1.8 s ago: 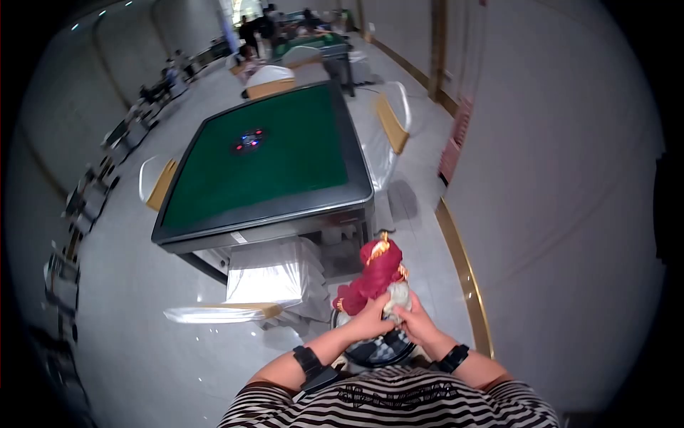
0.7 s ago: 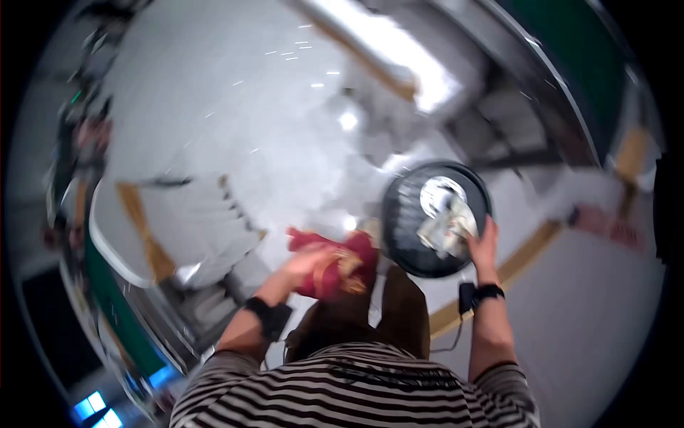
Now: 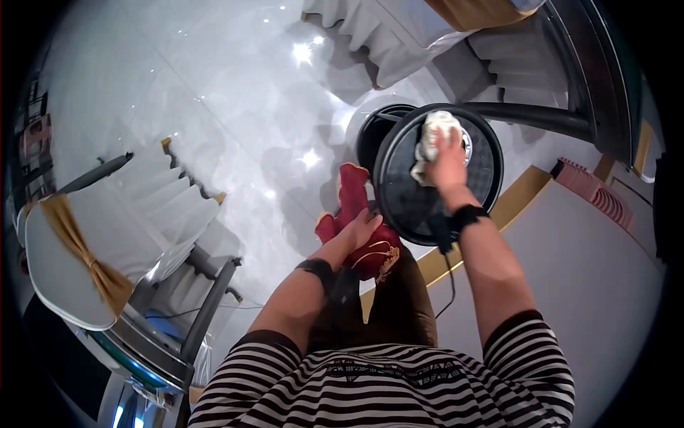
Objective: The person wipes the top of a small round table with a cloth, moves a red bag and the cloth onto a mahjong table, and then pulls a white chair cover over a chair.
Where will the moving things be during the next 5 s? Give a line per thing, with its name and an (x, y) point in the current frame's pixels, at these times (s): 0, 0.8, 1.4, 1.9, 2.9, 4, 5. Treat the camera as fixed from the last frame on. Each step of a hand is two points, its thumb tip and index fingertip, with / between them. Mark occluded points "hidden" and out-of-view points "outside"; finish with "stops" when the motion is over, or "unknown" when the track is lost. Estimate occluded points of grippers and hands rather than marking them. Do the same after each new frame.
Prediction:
red cloth bag with gold trim: (361, 238) (380, 238) (356, 234) (381, 226) (344, 233) (383, 225) (385, 229)
off-white cleaning cloth: (436, 143) (529, 231) (473, 205) (460, 179) (441, 161) (471, 182) (454, 207)
left hand: (381, 215)/(371, 213) (386, 212)/(377, 210) (367, 204)/(358, 207) (371, 196)/(373, 196) (333, 203)/(329, 198) (388, 195)/(371, 194) (389, 200)/(374, 202)
right hand: (433, 163)/(440, 129) (516, 238)/(517, 228) (475, 225)/(472, 211) (469, 184)/(485, 158) (444, 167)/(439, 145) (473, 193)/(486, 184) (441, 239)/(437, 234)

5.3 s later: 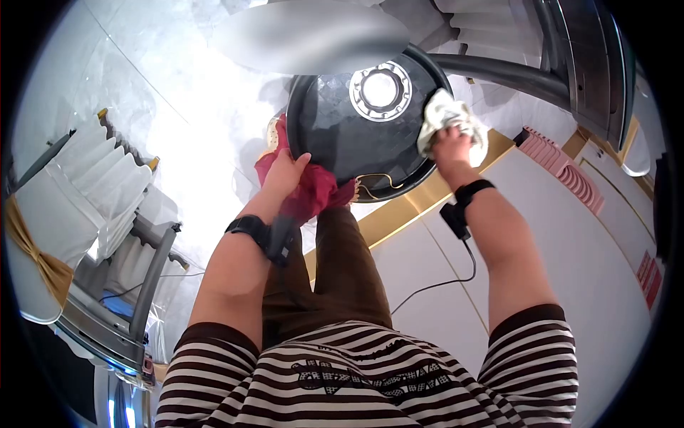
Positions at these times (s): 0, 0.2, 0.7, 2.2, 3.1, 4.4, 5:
red cloth bag with gold trim: (310, 187) (308, 185) (306, 187) (308, 187) (238, 194) (265, 120) (270, 144)
off-white cleaning cloth: (452, 125) (489, 134) (434, 75) (428, 123) (411, 108) (382, 179) (326, 118)
left hand: (306, 153)/(293, 157) (308, 155)/(292, 150) (305, 155)/(290, 152) (308, 155)/(293, 153) (244, 175)/(242, 179) (306, 87)/(285, 85) (288, 97)/(283, 94)
right hand: (441, 155)/(440, 149) (482, 147)/(481, 130) (420, 94)/(415, 63) (441, 122)/(438, 133) (403, 118)/(419, 84) (382, 211)/(376, 204) (301, 121)/(316, 84)

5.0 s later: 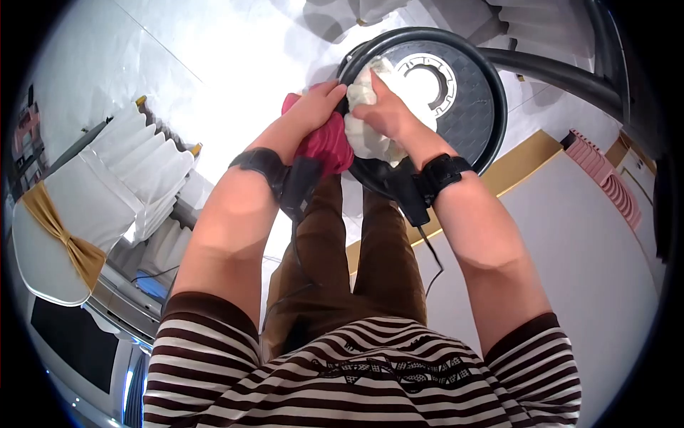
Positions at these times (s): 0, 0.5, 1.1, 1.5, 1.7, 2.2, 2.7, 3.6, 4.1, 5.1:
red cloth bag with gold trim: (323, 135) (321, 125) (262, 172) (216, 215) (229, 218) (282, 251) (310, 309) (535, 302) (612, 274) (624, 237)
off-white cleaning cloth: (383, 111) (452, 173) (464, 282) (494, 296) (511, 302) (565, 299) (585, 283) (557, 305) (635, 285) (657, 241)
left hand: (343, 87)/(336, 84) (344, 89)/(338, 81) (234, 154)/(247, 154) (183, 174)/(201, 171) (177, 183)/(200, 174) (215, 252)/(235, 222) (257, 330)/(257, 296) (551, 339)/(562, 291) (636, 318)/(637, 283) unknown
right hand: (357, 113)/(371, 75) (427, 198)/(429, 192) (472, 281)/(484, 263) (496, 313)/(508, 293) (516, 318)/(528, 301) (566, 309)/(574, 298) (585, 291)/(598, 275) unknown

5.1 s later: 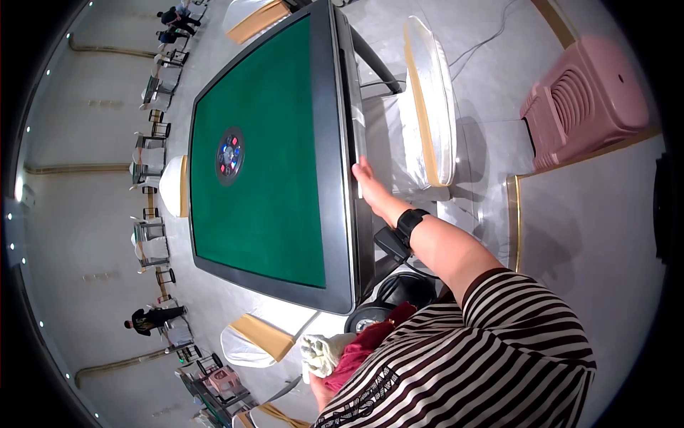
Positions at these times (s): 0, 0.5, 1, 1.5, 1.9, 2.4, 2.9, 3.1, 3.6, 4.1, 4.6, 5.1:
red cloth bag with gold trim: (363, 348) (368, 354) (358, 397) outside outside outside outside outside outside outside outside outside
off-white cleaning cloth: (325, 353) (333, 351) (329, 382) (326, 398) (333, 397) outside outside outside outside outside outside outside
left hand: (313, 360)/(323, 350) (324, 366)/(331, 356) (334, 391)/(330, 381) outside outside outside outside outside outside outside outside outside
right hand: (354, 164)/(361, 156) (375, 192)/(368, 185) (323, 377)/(302, 363) (316, 398)/(316, 392) (317, 396)/(320, 395) outside outside outside outside outside outside outside

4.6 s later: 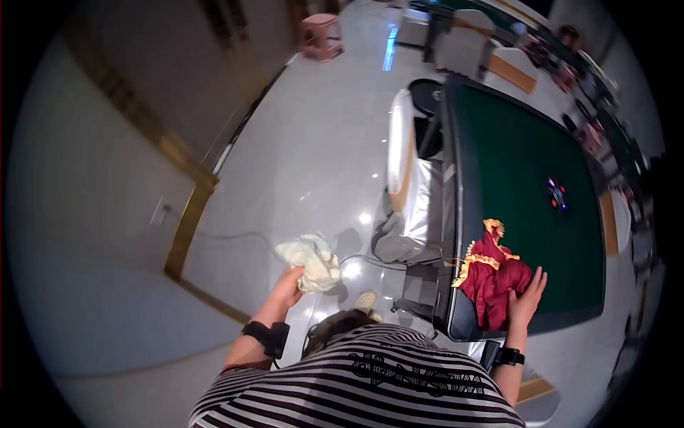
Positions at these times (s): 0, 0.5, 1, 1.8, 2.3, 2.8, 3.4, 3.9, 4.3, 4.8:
red cloth bag with gold trim: (493, 277) (486, 270) (478, 261) (473, 136) (452, 71) (465, 109) (520, 168) (279, 187) (412, 101) (461, 96)
off-white cleaning cloth: (310, 262) (237, 295) (194, 234) (268, 96) (315, 63) (353, 44) (400, 41) (442, 51) (432, 47) (395, 36)
left hand: (306, 265)/(311, 256) (235, 297)/(244, 290) (190, 232)/(200, 230) (266, 92)/(274, 94) (313, 59)/(320, 63) (352, 40)/(357, 44) (400, 36)/(403, 43) (443, 47)/(445, 55) (432, 43)/(435, 50) (394, 32)/(399, 38)
right hand: (517, 288)/(541, 268) (485, 274)/(514, 260) (487, 277)/(507, 270) (483, 154)/(493, 155) (474, 99)/(480, 104) (482, 132)/(493, 138) (513, 171)/(532, 181) (267, 147)/(251, 172) (415, 100)/(425, 113) (463, 110)/(479, 121)

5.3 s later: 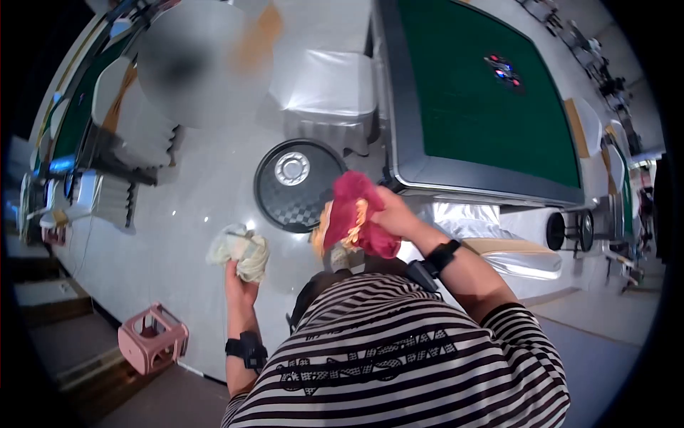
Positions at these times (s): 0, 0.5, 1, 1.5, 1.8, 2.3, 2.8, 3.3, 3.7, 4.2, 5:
red cloth bag with gold trim: (355, 217) (548, 166) (388, 125) (428, 115) (445, 158) (392, 78) (481, 94) (470, 129) stops
off-white cleaning cloth: (240, 253) (256, 247) (270, 226) (269, 233) (266, 228) (244, 271) (258, 263) (277, 217) (313, 155) (257, 151) (295, 174)
left hand: (232, 256)/(242, 245) (250, 250)/(254, 242) (266, 225)/(272, 217) (263, 232)/(272, 224) (260, 229)/(271, 221) (240, 274)/(247, 263) (253, 264)/(261, 255) (279, 231)/(268, 213) (287, 170)/(279, 159) (230, 164)/(254, 156) (254, 203)/(252, 200)
right hand: (366, 214)/(361, 186) (544, 158)/(547, 146) (405, 107)/(402, 88) (434, 124)/(429, 112) (459, 158)/(451, 139) (377, 88)/(372, 84) (484, 113)/(492, 90) (310, 221)/(285, 176) (329, 161)/(321, 156) (273, 121)/(266, 133) (293, 183)/(303, 173)

